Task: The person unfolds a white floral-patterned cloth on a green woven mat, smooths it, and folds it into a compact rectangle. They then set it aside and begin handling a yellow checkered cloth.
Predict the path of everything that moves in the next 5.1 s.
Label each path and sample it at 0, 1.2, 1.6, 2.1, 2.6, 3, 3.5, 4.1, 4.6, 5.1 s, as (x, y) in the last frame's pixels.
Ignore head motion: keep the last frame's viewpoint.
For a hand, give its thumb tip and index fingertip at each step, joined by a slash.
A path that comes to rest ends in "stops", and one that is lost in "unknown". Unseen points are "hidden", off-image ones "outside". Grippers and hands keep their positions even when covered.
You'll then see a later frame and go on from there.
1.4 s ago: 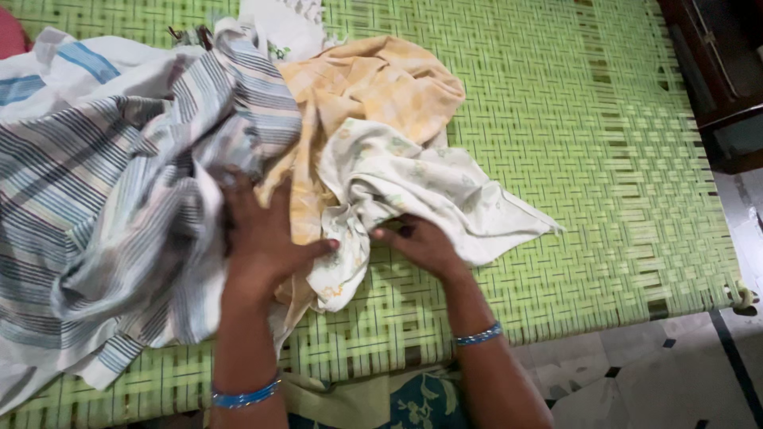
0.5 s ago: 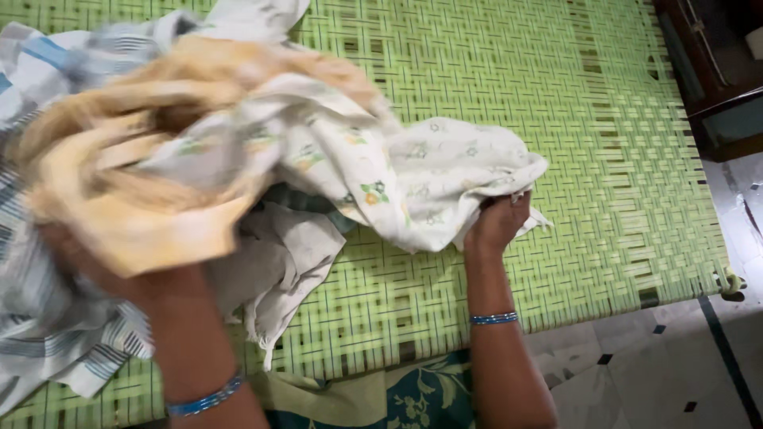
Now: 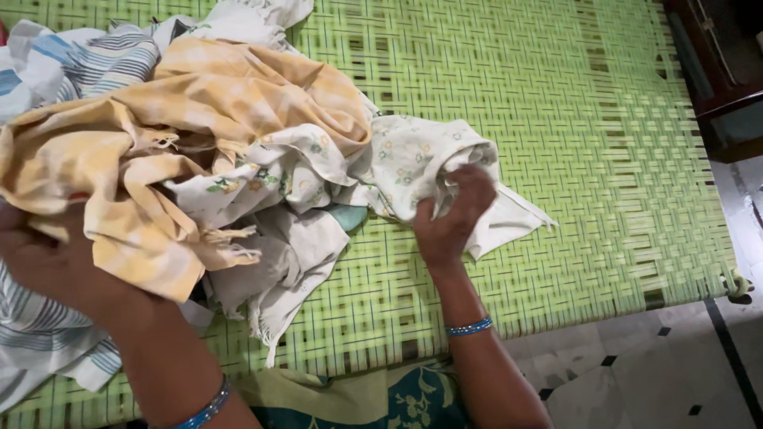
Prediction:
white floral cloth: (393, 167) (395, 173) (395, 162) (415, 163) (393, 167) (365, 129) (379, 141) (354, 133) stops
yellow checkered cloth: (179, 137) (181, 158) (193, 159) (242, 170) (199, 159) (162, 154) (211, 128) (90, 127) (98, 139) (98, 139)
grey-blue multi-striped cloth: (42, 310) (108, 176) (108, 176) (108, 176) (108, 176) (108, 176) (108, 176) (58, 333) (63, 325) (63, 325)
off-white fringed cloth: (286, 262) (286, 262) (286, 262) (286, 262) (286, 262) (286, 262) (309, 261) (228, 245) (180, 241) (180, 241)
teal cloth: (347, 216) (347, 216) (347, 216) (347, 216) (347, 216) (347, 216) (347, 216) (225, 170) (228, 165) (178, 173)
dark grey plaid cloth: hidden hidden hidden hidden hidden (229, 163) (209, 154) (175, 139) (159, 128) (159, 128)
left hand: (87, 201)/(55, 195) (323, 204)/(296, 198) (361, 219)/(358, 198) (366, 191)/(351, 159) (260, 118)/(227, 96) (140, 80)/(83, 46) (311, 219)/(268, 153) (170, 184)/(140, 142) (198, 148)/(175, 137) (205, 126)/(190, 112)
right hand: (430, 198)/(446, 173) (418, 207)/(408, 205) (370, 246)/(372, 176) (372, 248)/(365, 208) (387, 213)/(377, 190) (471, 179)/(479, 164) (400, 216)/(388, 187) (401, 214)/(401, 181) (393, 211)/(398, 181) (377, 197)/(374, 186)

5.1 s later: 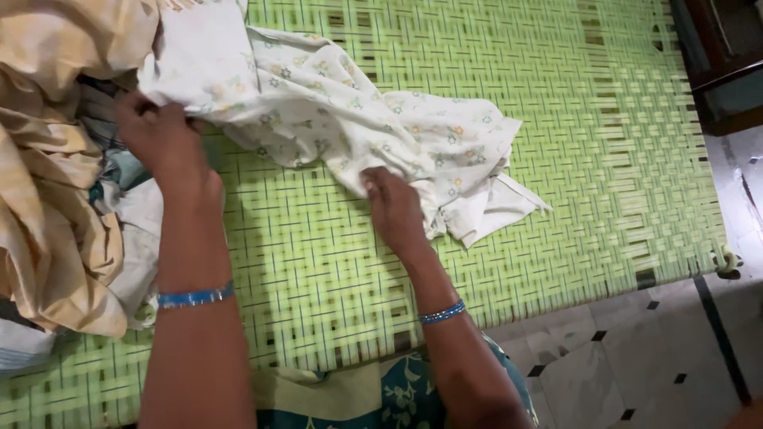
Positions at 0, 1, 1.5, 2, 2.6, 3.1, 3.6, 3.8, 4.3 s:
white floral cloth: (340, 117) (331, 140) stops
left hand: (178, 110)/(160, 94) (326, 218)/(331, 188) (131, 171)/(121, 157) (180, 176)/(165, 158) (170, 175)/(168, 160) (287, 201)/(277, 161) (306, 176)/(307, 173) (290, 171)/(299, 171) (301, 180)/(314, 178)
right hand: (370, 184)/(367, 173) (337, 207)/(336, 209) (409, 187)/(408, 162) (374, 195)/(376, 183) (412, 189)/(404, 163) (400, 185)/(395, 161) (408, 168)/(419, 151) (404, 167)/(414, 172) (381, 196)/(376, 175)

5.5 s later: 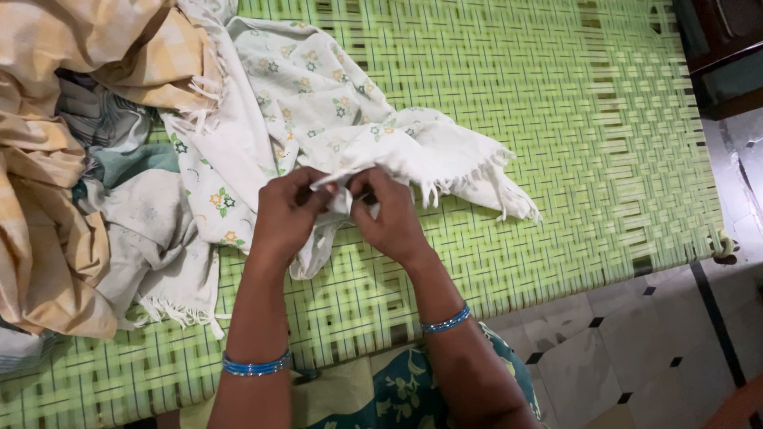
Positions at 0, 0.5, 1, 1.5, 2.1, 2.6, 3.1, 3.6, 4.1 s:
left hand: (330, 188)/(332, 183) (315, 176)/(321, 170) (334, 201)/(339, 159) (228, 171)/(211, 157) (220, 168)/(207, 148) (247, 187)/(222, 165) (259, 173)/(261, 151) (301, 168)/(293, 160) (301, 177)/(289, 160)
right hand: (359, 201)/(356, 191) (351, 192)/(356, 181) (355, 189)/(361, 184) (388, 161)/(395, 155) (369, 183)/(374, 153) (347, 191)/(358, 157) (355, 206)/(358, 185) (371, 176)/(380, 164) (348, 188)/(357, 165)

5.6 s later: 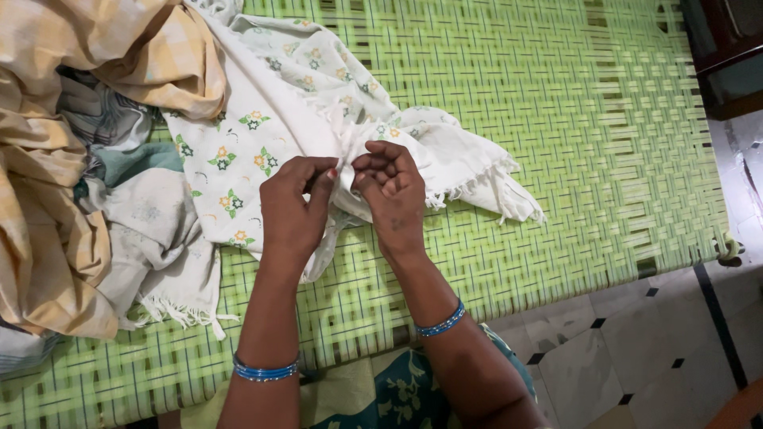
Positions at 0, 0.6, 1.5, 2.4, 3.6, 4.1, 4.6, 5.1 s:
white floral cloth: (316, 125) (316, 125) (317, 119) (335, 125) (278, 137) (265, 110) (276, 118) (270, 119)
left hand: (332, 172)/(333, 164) (341, 177)/(341, 167) (292, 160)/(285, 128) (258, 162)/(205, 98) (189, 171)/(190, 166) (215, 162)/(186, 132) (219, 161)/(197, 142) (197, 172)/(186, 166)
right hand: (357, 176)/(369, 146) (352, 179)/(367, 149) (346, 198)/(336, 189) (300, 211)/(309, 205) (163, 15)/(183, 22) (277, 115)/(269, 103) (310, 210)/(316, 197) (381, 194)/(390, 186)

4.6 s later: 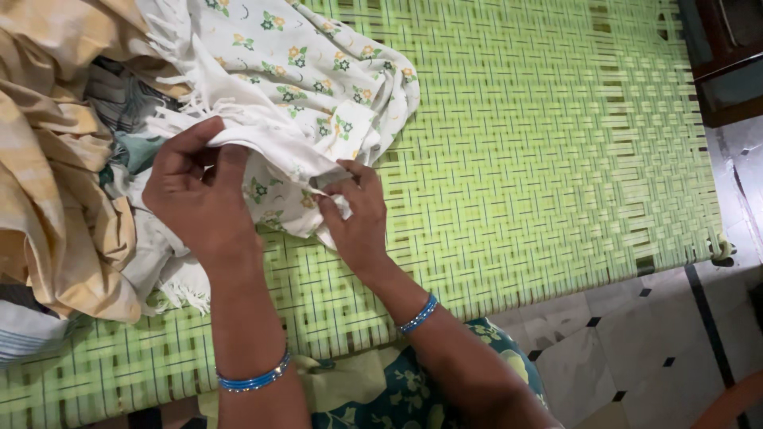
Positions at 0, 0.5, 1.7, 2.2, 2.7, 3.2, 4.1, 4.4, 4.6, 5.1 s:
white floral cloth: (292, 107) (291, 106) (313, 106) (319, 106) (321, 106) (308, 108) (312, 114) stops
left hand: (237, 147)/(216, 128) (220, 155)/(210, 149) (298, 182)/(279, 152) (340, 203)/(329, 181) (301, 154)/(295, 144) (162, 136)/(160, 146) (141, 158)/(127, 151) (152, 153)/(143, 148) stops
right hand: (321, 200)/(327, 187) (394, 185)/(403, 176) (351, 188)/(356, 173) (349, 195)/(353, 169) (344, 210)/(352, 184) (365, 197)/(382, 172) (368, 196)/(370, 168) (330, 204)/(336, 169) (334, 208)/(335, 192) (342, 187)/(340, 180)

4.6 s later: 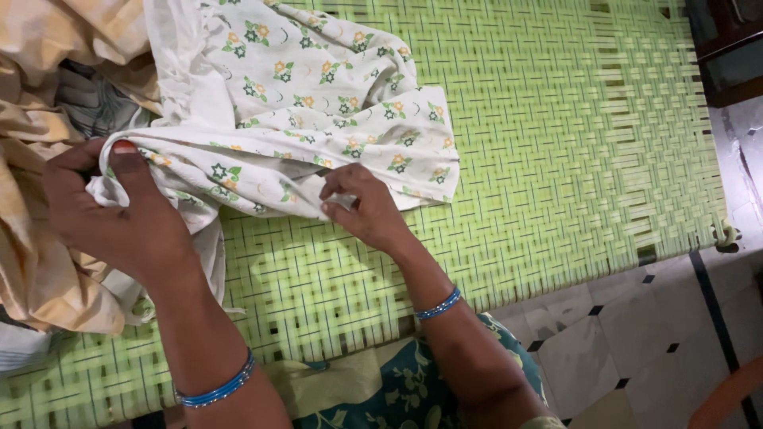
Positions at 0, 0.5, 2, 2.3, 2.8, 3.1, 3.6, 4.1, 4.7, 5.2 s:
white floral cloth: (298, 113) (299, 115) (306, 119) (304, 117) (295, 117) (296, 119) (297, 118) (317, 113) (310, 109) (297, 116)
left hand: (127, 165)/(114, 157) (127, 164)/(119, 159) (156, 153)/(145, 151) (136, 162)/(128, 154) (136, 173)/(133, 155) (145, 177)/(149, 163) (152, 170)/(137, 158) (356, 191)/(359, 156) (249, 149)/(246, 142) (171, 162)/(169, 154)
right hand: (325, 209)/(325, 193) (332, 188)/(330, 181) (338, 196)/(326, 172) (357, 175)/(348, 153) (387, 160)/(394, 155) (396, 155)/(398, 151) (377, 160)/(380, 160) (353, 187)/(349, 178) (356, 183)/(364, 158) (363, 197)/(382, 186)

